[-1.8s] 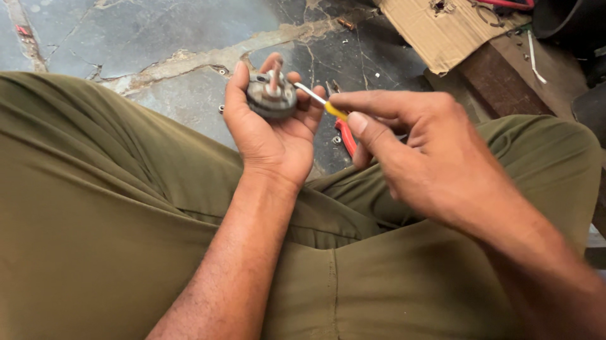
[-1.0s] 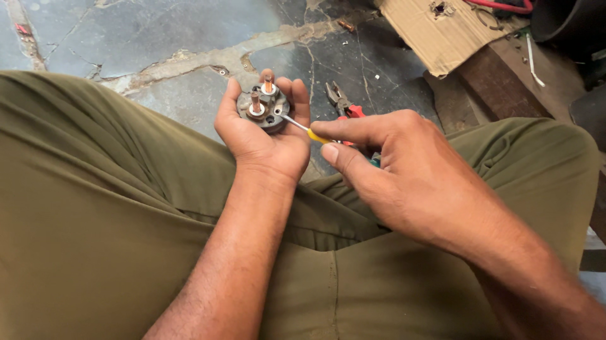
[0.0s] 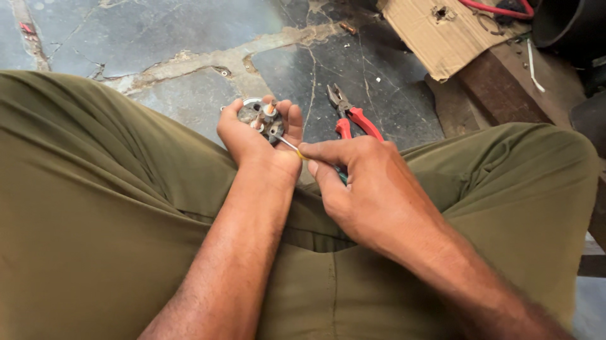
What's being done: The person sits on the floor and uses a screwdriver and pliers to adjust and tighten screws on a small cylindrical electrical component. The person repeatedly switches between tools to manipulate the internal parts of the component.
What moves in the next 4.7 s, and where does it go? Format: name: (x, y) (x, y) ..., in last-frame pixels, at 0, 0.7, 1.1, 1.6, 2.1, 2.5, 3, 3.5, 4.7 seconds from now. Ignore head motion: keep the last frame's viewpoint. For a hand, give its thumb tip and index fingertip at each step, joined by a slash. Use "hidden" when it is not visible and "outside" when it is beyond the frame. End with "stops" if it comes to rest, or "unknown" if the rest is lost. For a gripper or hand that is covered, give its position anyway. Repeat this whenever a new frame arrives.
round black solenoid cap with copper studs: (262, 123) (260, 121) (258, 122) (267, 116) (265, 116) (267, 111) (265, 111) (264, 111) (276, 112)
yellow and green screwdriver: (309, 159) (308, 150) (316, 155) (315, 156) (318, 162) (313, 158) (317, 153) (320, 146) (312, 139)
left hand: (238, 102)/(264, 101) (236, 99)/(262, 101) (238, 102)/(261, 98) (253, 101)/(270, 93) (234, 91)/(268, 94) (237, 89)/(265, 85) (240, 86)/(259, 78) (236, 86)/(257, 78) (257, 80)/(268, 85)
right hand: (314, 169)/(306, 149) (312, 157)/(304, 137) (325, 164)/(313, 143) (320, 163)/(307, 141) (324, 172)/(313, 147) (319, 163)/(307, 145) (320, 160)/(311, 140) (318, 151)/(315, 126) (309, 146)/(299, 137)

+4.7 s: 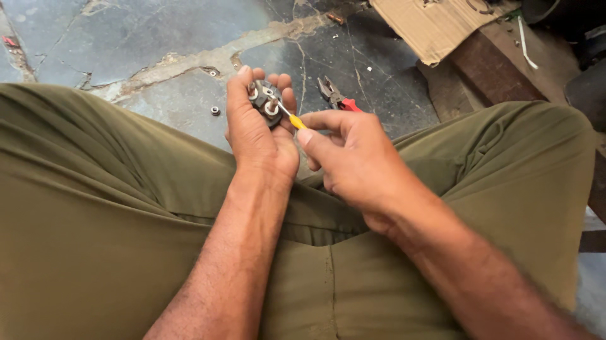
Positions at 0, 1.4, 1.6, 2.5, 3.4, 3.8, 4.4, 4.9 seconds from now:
round black solenoid cap with copper studs: (265, 103) (276, 108) (281, 109) (283, 112) (282, 112) (287, 118) (293, 123) (271, 108)
yellow and green screwdriver: (302, 127) (314, 145) (318, 151) (318, 147) (321, 144) (327, 142) (330, 115) (303, 133)
left hand: (242, 70)/(255, 75) (256, 76)/(284, 89) (257, 77)/(285, 87) (263, 82)/(289, 92) (262, 82)/(289, 94) (274, 85)/(293, 97) (283, 89)/(293, 99) (249, 76)/(277, 88)
right hand: (299, 135)/(289, 126) (306, 148)/(300, 148) (338, 139)/(319, 148) (311, 149)/(308, 127) (311, 155)/(304, 127) (320, 154)/(308, 136) (327, 124)/(342, 146) (304, 142)/(290, 141)

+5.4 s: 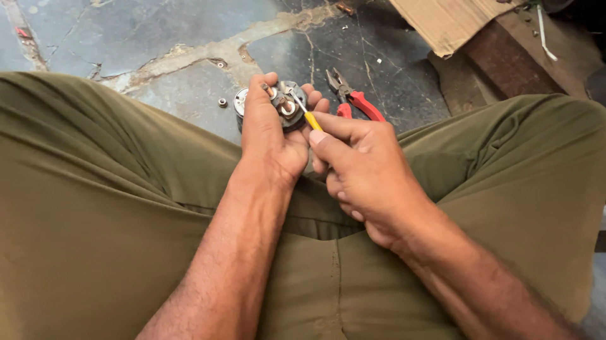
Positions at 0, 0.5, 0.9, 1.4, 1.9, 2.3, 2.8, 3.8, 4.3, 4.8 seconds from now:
round black solenoid cap with copper studs: (287, 104) (285, 105) (282, 107) (296, 100) (310, 130) (303, 121) (288, 95) (280, 87) (275, 77) (276, 68)
yellow and green screwdriver: (318, 129) hidden (308, 112) (332, 134) (326, 130) stops
red-handled pliers: (351, 103) (351, 103) (351, 103) (351, 103) (373, 96) (374, 85) hidden hidden (486, 106) (463, 107)
left hand: (268, 75)/(295, 85) (268, 77)/(298, 85) (265, 74)/(292, 84) (294, 53)/(312, 89) (337, 90)/(333, 133) (316, 77)/(324, 115) (287, 50)/(308, 80) (275, 40)/(297, 66) (268, 27)/(286, 46) (259, 19)/(279, 39)
right hand: (314, 135)/(295, 121) (312, 141)/(307, 118) (309, 141)/(308, 112) (329, 137)/(334, 128) (349, 149)/(363, 96) (354, 97)/(354, 107) (368, 203)/(334, 189) (341, 191)/(328, 177) (335, 158)/(330, 153) (356, 155)/(359, 138)

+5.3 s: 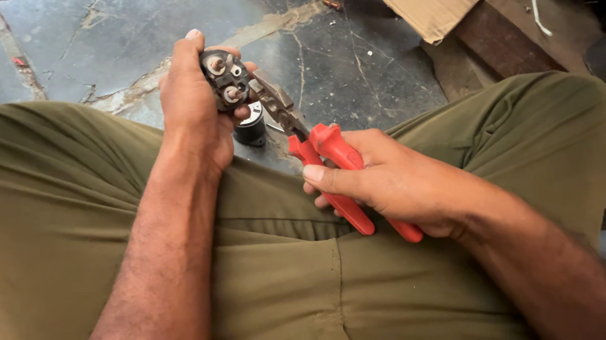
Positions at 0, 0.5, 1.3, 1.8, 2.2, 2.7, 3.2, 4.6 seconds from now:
round black solenoid cap with copper studs: (225, 80) (235, 88) (228, 80) (213, 80) (225, 75) (220, 75) (211, 90) (207, 82)
red-handled pliers: (314, 143) (308, 139) (320, 152) (306, 154) (310, 142) (306, 144) (287, 143) (291, 141)
left hand: (192, 34)/(230, 55) (211, 37)/(242, 61) (240, 46)/(242, 66) (185, 38)/(218, 57) (219, 31)/(239, 59) (221, 29)/(236, 58) (193, 43)/(216, 59) (182, 33)/(214, 52)
right hand: (304, 170)/(295, 169) (304, 172)/(311, 157) (321, 192)/(311, 189) (304, 186)/(302, 201) (303, 177)/(297, 178) (301, 175)/(297, 171) (282, 171)/(285, 159) (288, 175)/(285, 160)

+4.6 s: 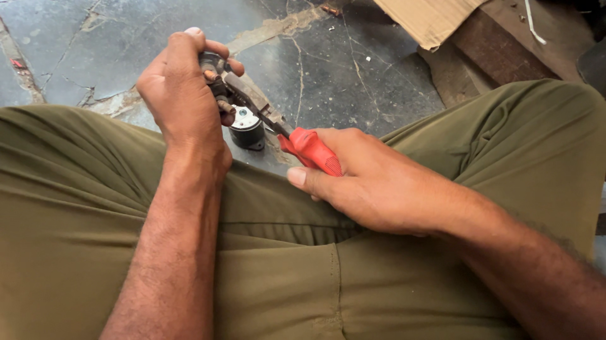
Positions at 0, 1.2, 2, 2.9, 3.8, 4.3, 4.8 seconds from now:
round black solenoid cap with copper studs: (213, 80) (226, 77) (311, 123) (273, 110) (270, 89) (271, 88) (252, 91)
red-handled pliers: (296, 142) (305, 144) (404, 176) (354, 166) (356, 159) (350, 154) (329, 156)
left hand: (191, 31)/(222, 51) (205, 29)/(235, 54) (333, 96)/(315, 109) (256, 69)/(278, 83) (241, 39)/(272, 62) (245, 42)/(273, 66) (218, 48)/(253, 60)
right hand: (291, 175)/(288, 161) (300, 174)/(297, 158) (405, 209)/(393, 203) (351, 199)/(342, 194) (360, 184)/(345, 186) (345, 189)/(346, 183) (326, 187)/(321, 178)

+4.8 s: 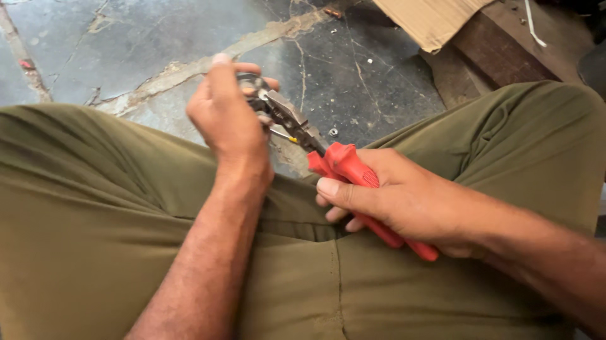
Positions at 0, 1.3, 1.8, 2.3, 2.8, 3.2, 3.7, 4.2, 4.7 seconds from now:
round black solenoid cap with copper studs: (253, 96) (271, 98) (268, 97) (273, 102) (273, 103) (292, 100) (298, 107) (264, 103) (272, 105)
red-handled pliers: (329, 159) (342, 164) (368, 167) (381, 168) (379, 173) (381, 157) (381, 165) (374, 159) (374, 161)
left hand: (219, 55)/(254, 66) (251, 57)/(271, 81) (279, 57)/(279, 76) (281, 67)/(293, 91) (286, 66)/(285, 89) (278, 53)/(290, 68) (283, 63)/(297, 94) (278, 64)/(285, 88) (282, 65)/(292, 98)
right hand: (326, 190)/(321, 181) (326, 184)/(343, 207) (351, 193)/(396, 207) (368, 198)/(395, 205) (365, 207)/(392, 209) (368, 188)/(393, 194) (365, 193)/(394, 203) (371, 189)/(389, 195) (362, 187)/(373, 187)

